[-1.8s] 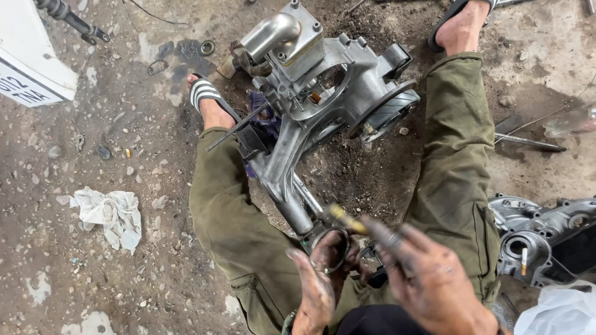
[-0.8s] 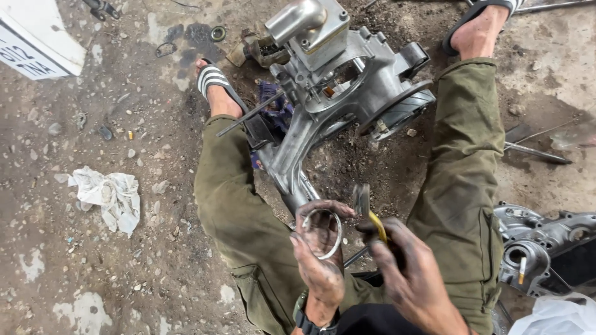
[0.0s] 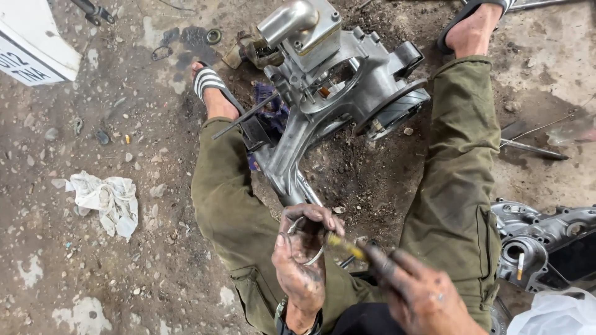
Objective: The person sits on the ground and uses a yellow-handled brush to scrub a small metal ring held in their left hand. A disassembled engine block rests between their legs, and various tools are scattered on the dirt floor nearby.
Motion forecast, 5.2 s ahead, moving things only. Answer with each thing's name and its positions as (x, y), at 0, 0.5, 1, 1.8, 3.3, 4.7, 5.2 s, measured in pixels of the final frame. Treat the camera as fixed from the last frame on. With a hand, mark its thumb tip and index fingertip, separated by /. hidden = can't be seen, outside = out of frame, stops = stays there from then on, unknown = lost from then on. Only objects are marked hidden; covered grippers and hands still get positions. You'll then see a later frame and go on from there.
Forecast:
yellow-handled wire brush: (354, 250) (349, 261) (347, 268) (346, 270) (347, 270) (349, 265) (342, 274)
small metal ring: (305, 240) (307, 241) (313, 242) (305, 246) (298, 259) (300, 258) (306, 256)
left hand: (281, 236)/(319, 224) (293, 226)/(321, 223) (289, 222)/(333, 230) (277, 230)/(313, 231) (273, 256)/(302, 245) (264, 257)/(306, 244) (268, 253)/(311, 240)
right hand: (384, 282)/(371, 244) (385, 292)/(364, 251) (391, 296)/(361, 260) (382, 298)/(362, 266) (383, 297)/(361, 259) (387, 294)/(363, 257) (379, 303)/(362, 268)

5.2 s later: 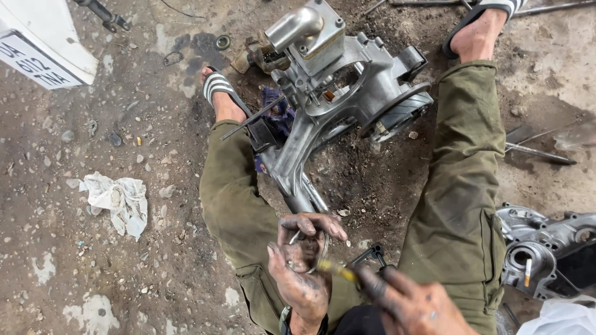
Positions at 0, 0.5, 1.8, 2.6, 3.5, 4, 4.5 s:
yellow-handled wire brush: (345, 273) (344, 266) (353, 251) (353, 255) (354, 241) (349, 246) (349, 258)
small metal ring: (307, 250) (309, 247) (315, 246) (313, 246) (324, 249) (322, 251) (313, 251)
left hand: (271, 246)/(312, 235) (267, 242)/(309, 230) (276, 230)/(316, 228) (293, 219)/(332, 230) (316, 217)/(335, 227) (310, 216)/(337, 231) (269, 219)/(328, 234)
right hand: (381, 302)/(364, 267) (379, 293)/(363, 259) (387, 285)/(370, 243) (393, 292)/(375, 249) (393, 275)/(371, 241) (394, 274)/(368, 240) (382, 292)/(367, 254)

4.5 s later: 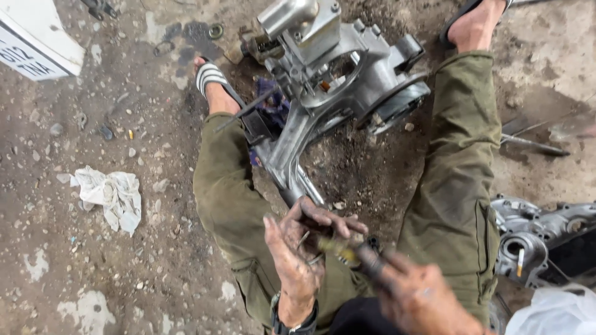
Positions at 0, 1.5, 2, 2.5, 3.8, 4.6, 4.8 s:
yellow-handled wire brush: (346, 254) (346, 264) (350, 252) (362, 254) (351, 268) (348, 289) (351, 285)
small metal ring: (310, 248) (305, 249) (308, 248) (306, 252) (308, 264) stops
left hand: (265, 216)/(325, 230) (271, 224)/(312, 232) (272, 219)/(312, 229) (271, 228)/(294, 230) (274, 265)/(291, 255) (268, 258)/(290, 244) (266, 259)/(288, 249)
right hand: (379, 287)/(364, 250) (385, 292)/(360, 259) (386, 280)/(365, 244) (394, 285)/(376, 248) (391, 292)/(365, 258) (378, 308)/(363, 275) (386, 306)/(366, 276)

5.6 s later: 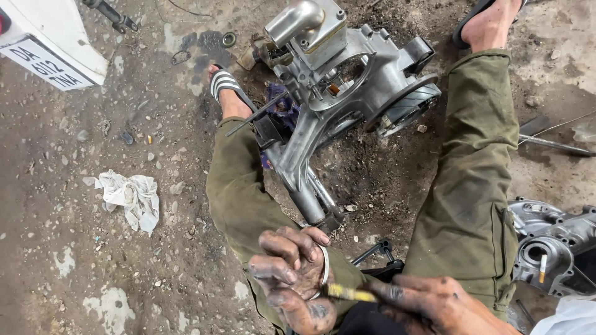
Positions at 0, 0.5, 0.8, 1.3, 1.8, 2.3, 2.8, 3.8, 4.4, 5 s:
yellow-handled wire brush: (357, 295) (371, 264) (396, 242) (393, 222) (394, 220) (393, 220) (390, 216) (384, 237) (365, 259) (368, 257)
small metal ring: (310, 271) (300, 254) (355, 250) (365, 249) (370, 247) (375, 255) (372, 245) (318, 233) (311, 250) (316, 258)
left hand: (277, 291)/(291, 277) (266, 255)/(274, 237) (338, 248)/(335, 232) (353, 249)/(370, 234) (365, 256)/(374, 234) (360, 277)/(378, 240) (350, 269)/(349, 216) (296, 228)/(321, 216) (291, 246)/(310, 239) (295, 248)/(313, 245)
right hand: (395, 318)/(366, 283) (407, 282)/(385, 254) (374, 253)/(375, 250) (379, 242)/(381, 243) (379, 244)/(387, 246) (381, 232)/(381, 244) (369, 233)/(366, 234) (392, 254)/(387, 236) (403, 283)/(379, 252) (403, 275)/(378, 248)

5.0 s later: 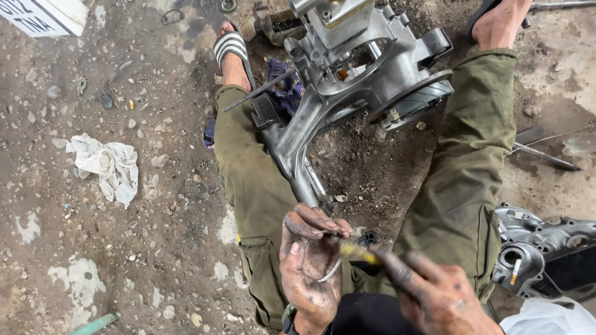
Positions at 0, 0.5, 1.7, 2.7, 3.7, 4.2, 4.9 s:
yellow-handled wire brush: (365, 256) (361, 261) (331, 264) (380, 262) (353, 241) (353, 260) (354, 267)
small metal ring: (320, 257) (318, 259) (321, 256) (341, 263) (325, 260) (317, 256) (314, 259)
left hand: (298, 244)/(318, 243) (296, 250)/(316, 248) (296, 247)/(310, 245) (312, 247)/(326, 238) (305, 269)/(313, 254) (292, 253)/(304, 245) (286, 247)/(302, 243)
right hand: (398, 276)/(377, 248) (393, 282)/(375, 252) (362, 297)/(341, 256) (392, 287)/(384, 249) (372, 281)/(362, 252) (389, 298)/(365, 264) (392, 300)/(369, 269)

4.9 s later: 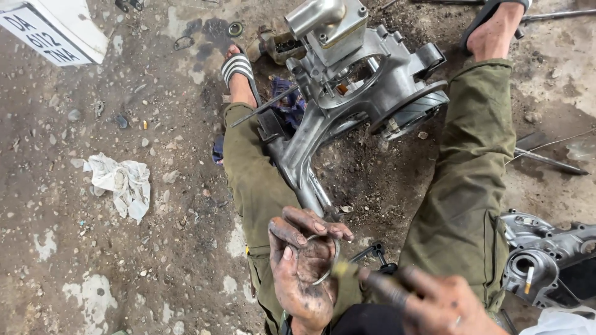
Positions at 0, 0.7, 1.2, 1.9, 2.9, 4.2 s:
yellow-handled wire brush: (359, 273) (356, 275) (360, 273) (352, 288) (346, 264) (351, 258)
small metal ring: (318, 261) (313, 260) (312, 266) (321, 266) (321, 262) (302, 266)
left hand: (291, 250)/(307, 246) (289, 247)/(304, 228) (291, 252)/(302, 255) (298, 253)/(311, 254) (303, 250)/(316, 248) (279, 244)/(293, 247)
right hand: (397, 305)/(374, 274) (392, 312)/(363, 271) (405, 301)/(374, 277) (394, 317)/(358, 287) (388, 293)/(357, 272) (398, 289)/(361, 265)

